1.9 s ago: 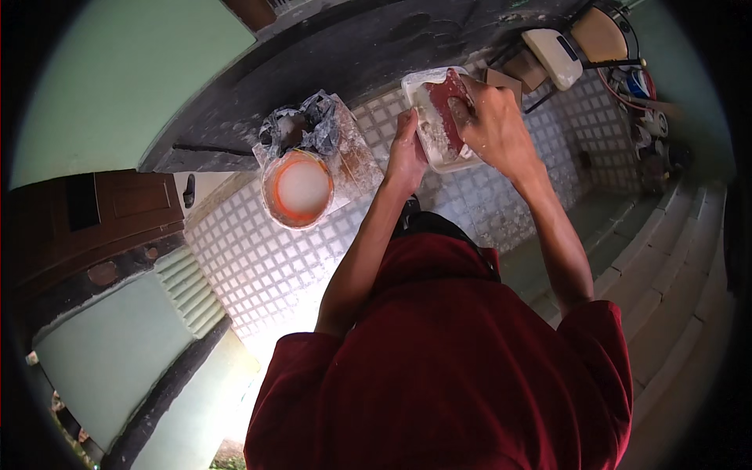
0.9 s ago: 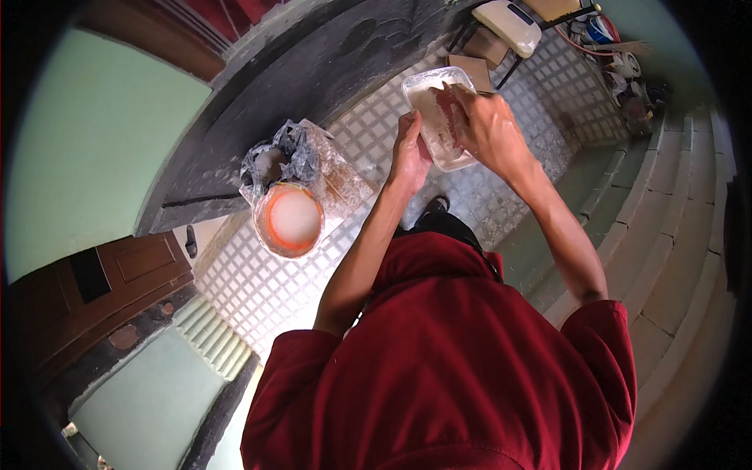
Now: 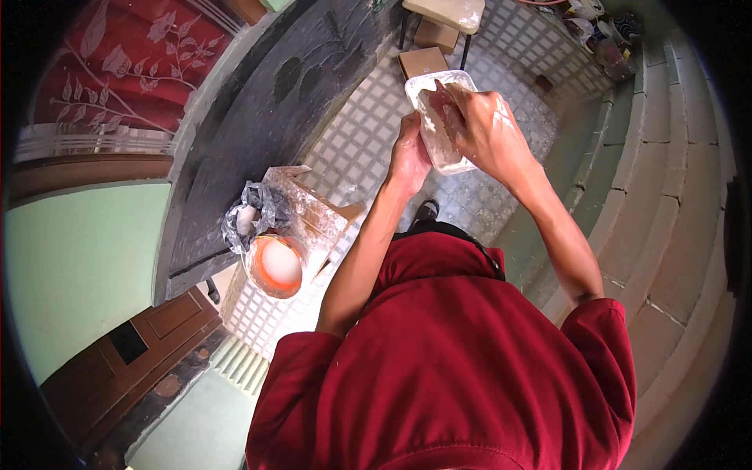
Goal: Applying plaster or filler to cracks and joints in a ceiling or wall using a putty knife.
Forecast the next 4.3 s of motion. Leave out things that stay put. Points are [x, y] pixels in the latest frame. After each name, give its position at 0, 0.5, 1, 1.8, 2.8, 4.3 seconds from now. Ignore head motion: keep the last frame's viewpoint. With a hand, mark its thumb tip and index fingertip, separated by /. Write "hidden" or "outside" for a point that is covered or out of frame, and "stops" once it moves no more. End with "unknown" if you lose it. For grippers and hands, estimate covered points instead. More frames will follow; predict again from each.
white plastic tub of filler: [445, 122] [468, 117] [493, 114] [538, 106] [569, 89] [635, 141]
red plastic putty scraper: [448, 110] [480, 111] [503, 104] [569, 98] [597, 76] [657, 149]
left hand: [412, 112]/[430, 103] [438, 108]/[450, 105] [468, 100]/[475, 102] [513, 86]/[521, 92] [558, 60]/[568, 79] [640, 118]/[637, 140]
right hand: [447, 112]/[448, 105] [485, 105]/[486, 96] [508, 111]/[512, 102] [577, 95]/[577, 82] [602, 78]/[608, 87] [662, 150]/[657, 157]

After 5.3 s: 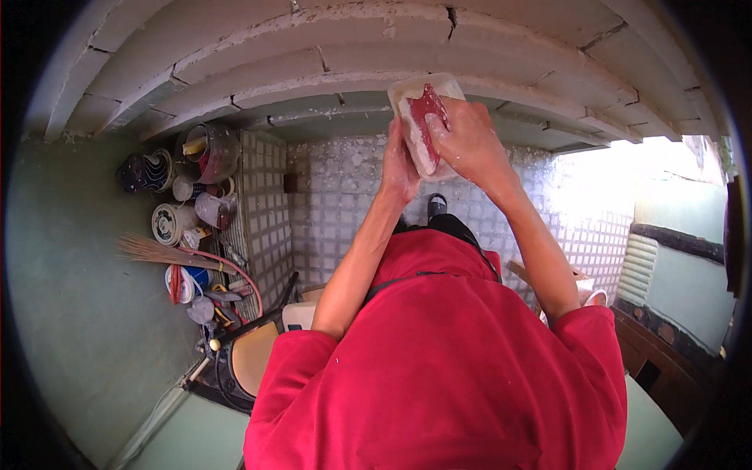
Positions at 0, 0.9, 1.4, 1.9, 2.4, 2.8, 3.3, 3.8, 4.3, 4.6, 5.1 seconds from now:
white plastic tub of filler: [428, 125] [436, 117] [437, 117] [438, 117] [441, 119] [439, 121] [438, 131] [446, 139] [447, 140] [440, 136] [441, 132]
red plastic putty scraper: [427, 120] [434, 103] [431, 110] [455, 106] [460, 98] [461, 116] [458, 119] [456, 123] [461, 121] [469, 151] [494, 139]
left hand: [394, 119]/[416, 107] [400, 106]/[425, 96] [404, 107]/[427, 99] [401, 103]/[421, 97] [401, 104]/[425, 99] [399, 108]/[421, 101] [403, 115]/[423, 112] [407, 120]/[431, 118] [410, 112]/[440, 116] [406, 107]/[438, 111] [404, 106]/[433, 109]
right hand: [435, 117]/[434, 116] [443, 95]/[444, 98] [438, 104]/[441, 102] [457, 102]/[459, 98] [469, 98]/[466, 90] [465, 112]/[465, 110] [459, 115]/[458, 118] [455, 123]/[455, 123] [488, 134]/[482, 113] [499, 152]/[475, 135] [526, 152]/[500, 134]

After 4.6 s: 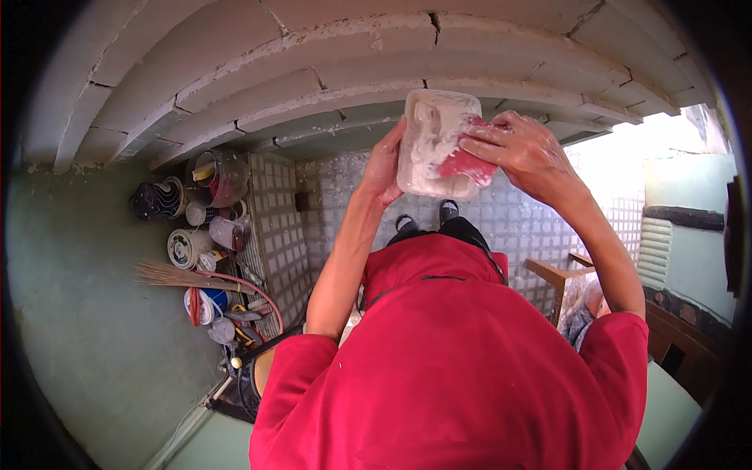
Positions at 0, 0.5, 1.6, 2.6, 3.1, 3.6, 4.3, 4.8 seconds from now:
white plastic tub of filler: [438, 145] [439, 140] [438, 137] [444, 133] [451, 126] [449, 125] [459, 134] [464, 146]
red plastic putty scraper: [466, 156] [491, 142] [497, 135] [518, 136] [510, 61] [515, 113] [533, 91] [518, 89]
left hand: [402, 119]/[434, 119] [400, 118]/[429, 118] [400, 110]/[430, 111] [404, 103]/[434, 107] [411, 101]/[440, 104] [411, 107]/[433, 108] [421, 113]/[442, 116] [429, 125]/[446, 129]
right hand: [497, 154]/[471, 140] [524, 151]/[496, 135] [522, 142]/[491, 126] [549, 142]/[520, 126] [535, 79]/[529, 78] [529, 105]/[523, 112] [549, 74]/[543, 60] [524, 78]/[498, 49]

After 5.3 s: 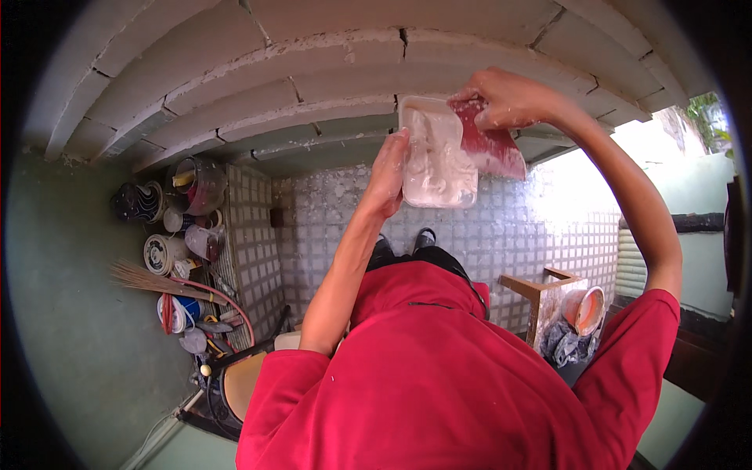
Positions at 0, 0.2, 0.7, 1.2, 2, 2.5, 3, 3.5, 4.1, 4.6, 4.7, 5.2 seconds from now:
white plastic tub of filler: [437, 153] [444, 145] [487, 155] [497, 158] [496, 132] [484, 117] [476, 110] [488, 116] [479, 118] [485, 123] [487, 128] [494, 134]
red plastic putty scraper: [485, 139] [491, 148] [531, 115] [528, 161] [532, 118] [513, 111] [499, 93] [513, 88] [510, 125] [506, 103] [517, 112] [515, 114]
left hand: [401, 132]/[416, 135] [407, 125]/[422, 128] [458, 126]/[476, 132] [474, 126]/[488, 137] [471, 104]/[485, 114] [457, 96]/[465, 101] [446, 97]/[454, 98] [459, 105]/[465, 105] [454, 109]/[460, 112] [453, 110]/[463, 110] [456, 109]/[470, 110] [465, 110]/[478, 114]
right hand: [489, 122]/[459, 104] [498, 134]/[475, 116] [539, 112]/[519, 77] [545, 162]/[519, 154] [550, 127]/[532, 121] [537, 114]/[517, 110] [521, 108]/[507, 92] [522, 83]/[516, 72] [508, 114]/[500, 107] [516, 91]/[506, 86] [522, 94]/[509, 87] [519, 100]/[506, 92]

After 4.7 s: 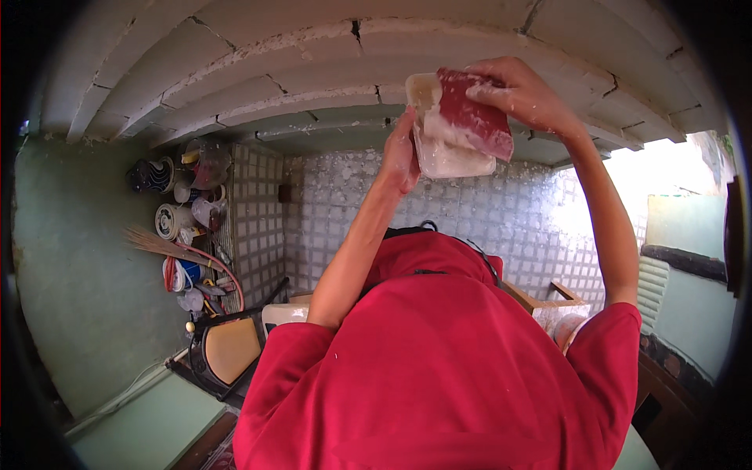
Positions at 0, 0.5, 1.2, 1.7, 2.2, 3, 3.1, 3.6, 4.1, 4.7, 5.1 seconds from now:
white plastic tub of filler: [450, 129] [456, 137] [454, 137] [453, 134] [436, 128] [446, 131] [450, 132] [444, 132] [443, 132] [435, 128] [428, 130]
red plastic putty scraper: [471, 113] [466, 115] [442, 122] [443, 113] [463, 137] [467, 110] [469, 106] [445, 152] [445, 147] [445, 120] [432, 118]
left hand: [408, 107]/[433, 107] [415, 109]/[443, 112] [414, 114]/[436, 114] [413, 112]/[434, 112] [401, 113]/[419, 114] [404, 111]/[424, 109] [406, 112]/[427, 109] [407, 113]/[432, 115] [404, 113]/[430, 115] [395, 112]/[417, 111] [392, 117]/[413, 113]
right hand: [476, 90]/[465, 80] [471, 97]/[458, 88] [463, 129]/[450, 118] [466, 122]/[452, 108] [452, 115]/[453, 110] [473, 87]/[471, 82] [469, 87]/[465, 75] [477, 156]/[461, 145] [478, 146]/[447, 137] [467, 140]/[454, 131] [447, 135]/[447, 125]

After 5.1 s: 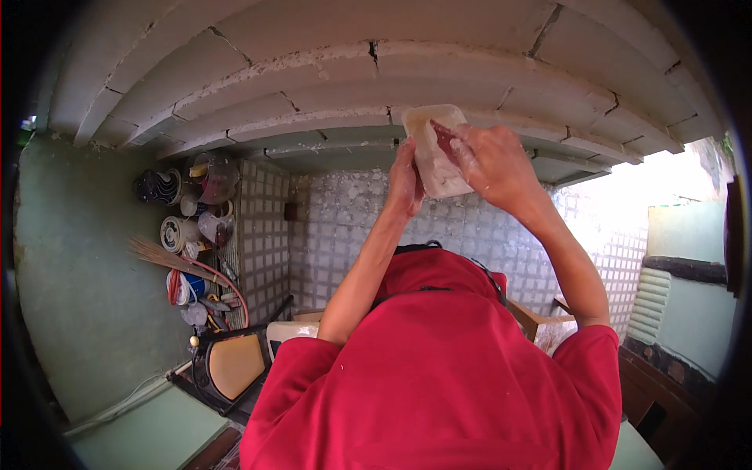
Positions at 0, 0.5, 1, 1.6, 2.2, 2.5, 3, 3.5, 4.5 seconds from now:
white plastic tub of filler: [441, 152] [443, 147] [433, 150] [416, 153] [452, 143] [458, 147] [413, 167] [385, 162] [371, 162]
red plastic putty scraper: [448, 141] [477, 137] [453, 151] [459, 158] [501, 164] [538, 142] [528, 90] [527, 111] [507, 86]
left hand: [407, 139]/[426, 135] [403, 136]/[423, 131] [400, 135]/[417, 139] [384, 136]/[402, 140] [423, 131]/[441, 131] [429, 140]/[442, 134] [384, 166]/[394, 156] [356, 158]/[369, 148] [340, 160]/[354, 148]
right hand: [463, 157]/[462, 148] [482, 127]/[474, 113] [457, 133]/[456, 125] [474, 154]/[476, 140] [518, 173]/[509, 157] [545, 155]/[535, 147] [510, 107]/[524, 89] [512, 120]/[529, 101] [491, 101]/[503, 84]

